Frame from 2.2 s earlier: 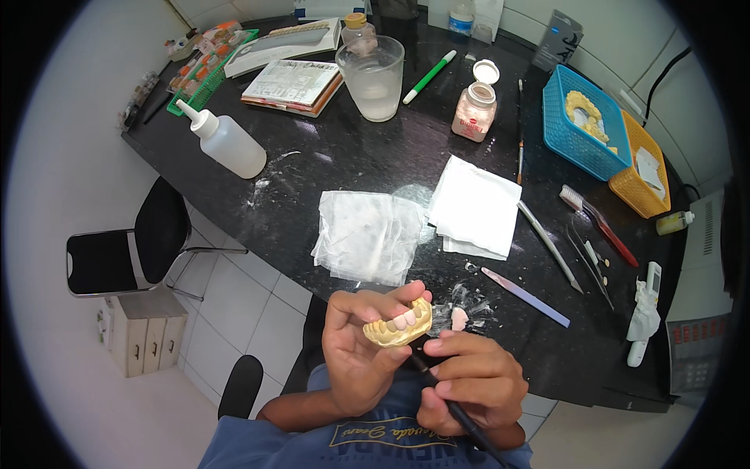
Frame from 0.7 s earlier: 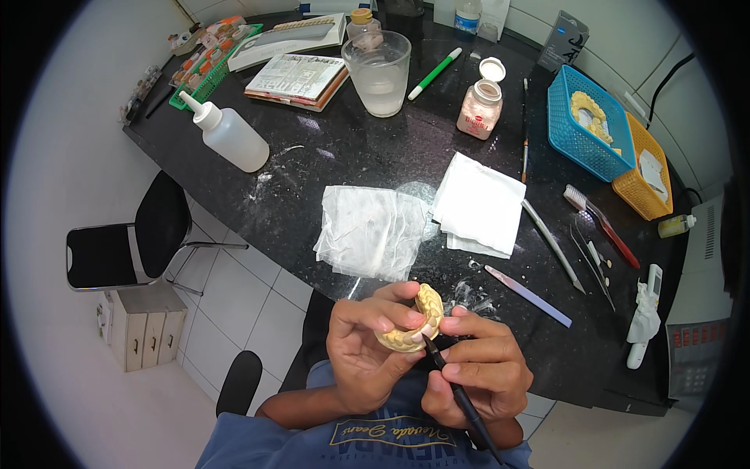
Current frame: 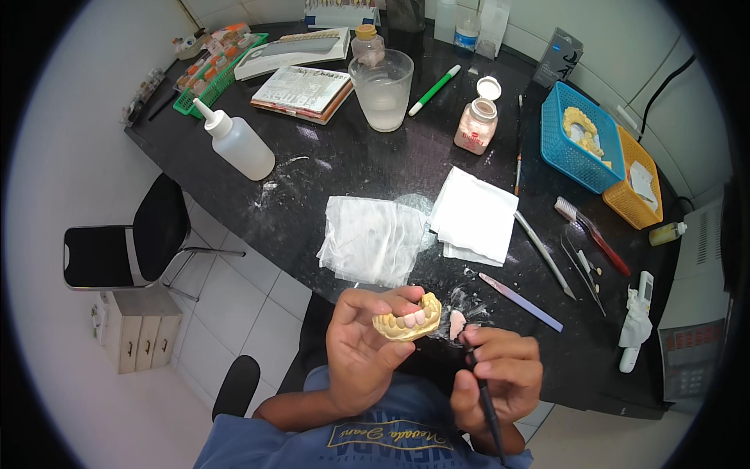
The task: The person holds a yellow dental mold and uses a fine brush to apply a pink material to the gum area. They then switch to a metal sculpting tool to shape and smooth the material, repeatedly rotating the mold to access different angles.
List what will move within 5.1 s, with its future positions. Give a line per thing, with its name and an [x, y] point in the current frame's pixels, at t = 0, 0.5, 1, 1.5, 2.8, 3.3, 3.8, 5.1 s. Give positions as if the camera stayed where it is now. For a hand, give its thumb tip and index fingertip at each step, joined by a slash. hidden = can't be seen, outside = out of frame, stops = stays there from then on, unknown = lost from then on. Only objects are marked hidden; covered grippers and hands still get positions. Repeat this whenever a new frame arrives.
yellow dental mold with pink teeth: [409, 321] [407, 311] [425, 309] [462, 291] [457, 317] [453, 313] [465, 321] [458, 321]
fine brush with dark handle: [485, 401] [580, 300] [526, 259] stops
metal sculpting knife: [546, 254] [546, 254] [546, 254] [580, 253] [523, 371] [450, 406] [504, 383] [492, 380]
left hand: [411, 347]/[382, 308] [399, 329]/[391, 284] [399, 313]/[433, 261] [448, 264]/[481, 259] [462, 324]/[474, 283] [462, 325]/[469, 285] [459, 325]/[481, 287] [459, 327]/[479, 288]
right hand: [451, 368]/[476, 363] [575, 303]/[583, 275] [554, 302]/[555, 283] [576, 280]/[581, 264] [516, 391]/[519, 345] [422, 399]/[438, 391] [472, 367]/[499, 358] [457, 369]/[484, 364]

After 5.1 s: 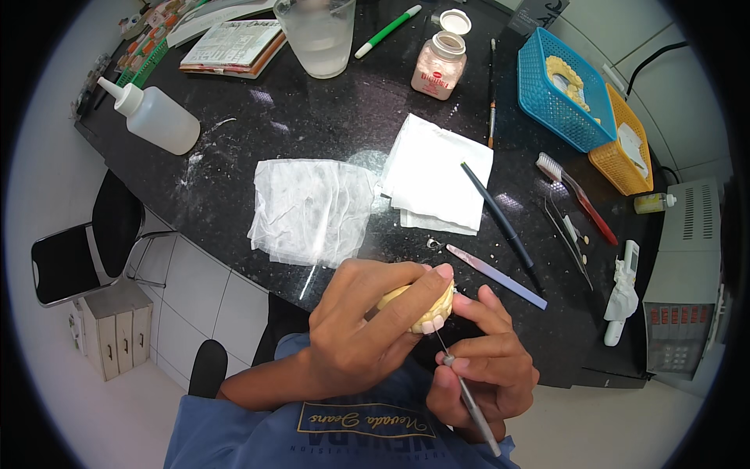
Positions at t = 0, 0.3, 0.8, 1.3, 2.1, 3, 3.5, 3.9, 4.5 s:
metal sculpting knife: [466, 395] [467, 395] [468, 396] [465, 392] [469, 395] [465, 396] [464, 396] [465, 395] [507, 395]
right hand: [424, 364]/[456, 361] [424, 364]/[455, 359] [426, 370]/[456, 364] [424, 366]/[454, 361] [427, 366]/[455, 363] [423, 367]/[448, 367] [423, 363]/[448, 365] [427, 366]/[453, 366] [520, 415]/[490, 337]

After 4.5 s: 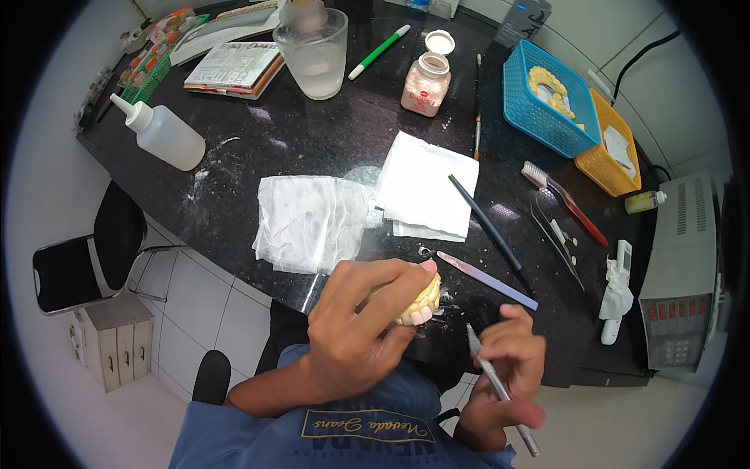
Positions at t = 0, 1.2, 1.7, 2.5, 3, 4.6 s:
metal sculpting knife: [502, 390] [469, 387] [467, 387] [496, 387] [472, 387] [490, 381]
left hand: [419, 308]/[432, 266] [419, 310]/[445, 281] [420, 311]/[443, 279] [418, 315]/[435, 268] [417, 311]/[440, 277] [423, 309]/[435, 268]
right hand: [513, 407]/[483, 337] [429, 364]/[454, 363] [427, 364]/[451, 363] [520, 383]/[494, 306] [433, 365]/[459, 356] [478, 356]/[458, 323]

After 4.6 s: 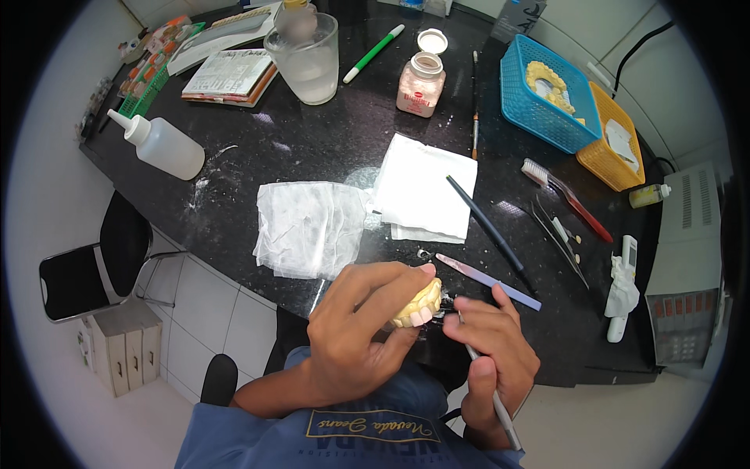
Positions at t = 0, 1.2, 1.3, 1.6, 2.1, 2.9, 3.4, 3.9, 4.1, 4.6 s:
metal sculpting knife: [487, 383] [463, 389] [463, 389] [461, 388] [461, 388] [482, 377] [464, 408] [468, 392] stops
right hand: [474, 358]/[455, 324] [423, 363]/[448, 359] [423, 362]/[448, 359] [421, 363]/[446, 359] [428, 365]/[448, 357] [451, 348]/[471, 341] [424, 393]/[445, 383] [432, 362]/[458, 355] [430, 361]/[456, 358] [430, 361]/[452, 359]

